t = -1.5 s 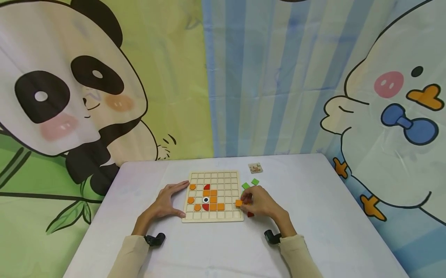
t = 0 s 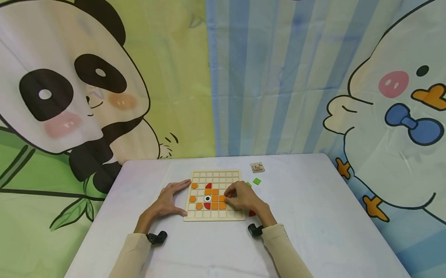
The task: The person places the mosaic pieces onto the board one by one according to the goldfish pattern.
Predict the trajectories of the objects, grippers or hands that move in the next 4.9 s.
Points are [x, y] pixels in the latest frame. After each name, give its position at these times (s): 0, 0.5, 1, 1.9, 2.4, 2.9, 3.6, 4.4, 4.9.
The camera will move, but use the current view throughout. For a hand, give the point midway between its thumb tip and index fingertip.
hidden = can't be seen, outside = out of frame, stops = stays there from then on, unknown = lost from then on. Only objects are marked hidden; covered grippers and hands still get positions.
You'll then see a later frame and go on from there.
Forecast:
orange square tile: [250, 202] [250, 202] [250, 202] [254, 199] [242, 194] [229, 192] [225, 191] stops
right hand: [223, 199] [227, 196] [248, 201] [254, 202] [243, 196] [230, 193] [225, 193] [226, 191] [246, 207]

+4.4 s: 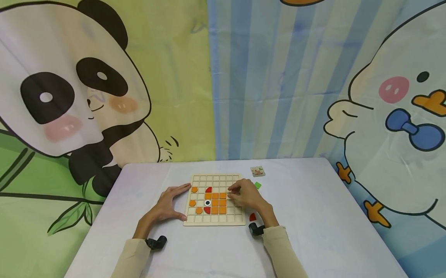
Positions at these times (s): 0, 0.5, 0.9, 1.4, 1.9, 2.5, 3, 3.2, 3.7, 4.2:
red quarter-circle tile: [252, 218] [252, 218] [252, 216] [252, 215] [254, 213] [256, 214] [258, 214] [257, 212] [252, 207] [240, 206]
right hand: [226, 195] [246, 211] [251, 219] [252, 217] [252, 217] [254, 216] [255, 216] [255, 214] [248, 211] [236, 210]

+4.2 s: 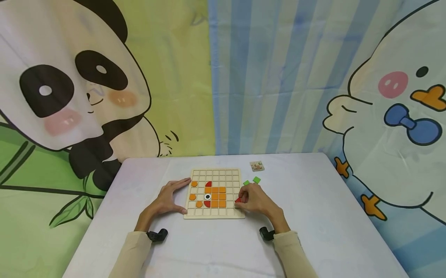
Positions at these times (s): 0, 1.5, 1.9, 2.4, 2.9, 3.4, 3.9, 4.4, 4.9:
red quarter-circle tile: [239, 201] [231, 203] stops
green square tile: [256, 180] [256, 180] [256, 180] [256, 180] [256, 180] [256, 180] [257, 180] [243, 184] [238, 183]
right hand: [236, 205] [229, 204] [228, 204] [227, 204] [234, 198] [255, 181] [257, 182] [243, 183] [236, 184]

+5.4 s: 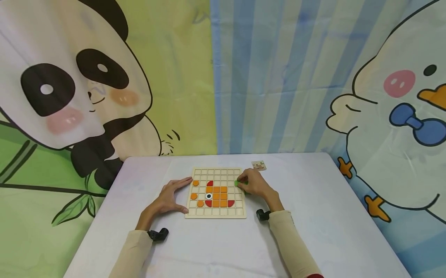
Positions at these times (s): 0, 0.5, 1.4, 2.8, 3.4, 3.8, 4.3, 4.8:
green square tile: [249, 183] [249, 183] [251, 184] [230, 183] stops
green square tile: [248, 191] [248, 191] [248, 191] hidden [248, 190] [244, 183] [235, 178] [230, 178]
right hand: [236, 184] [249, 181] [250, 185] [230, 184] [247, 191] [244, 185] [234, 179] [229, 178]

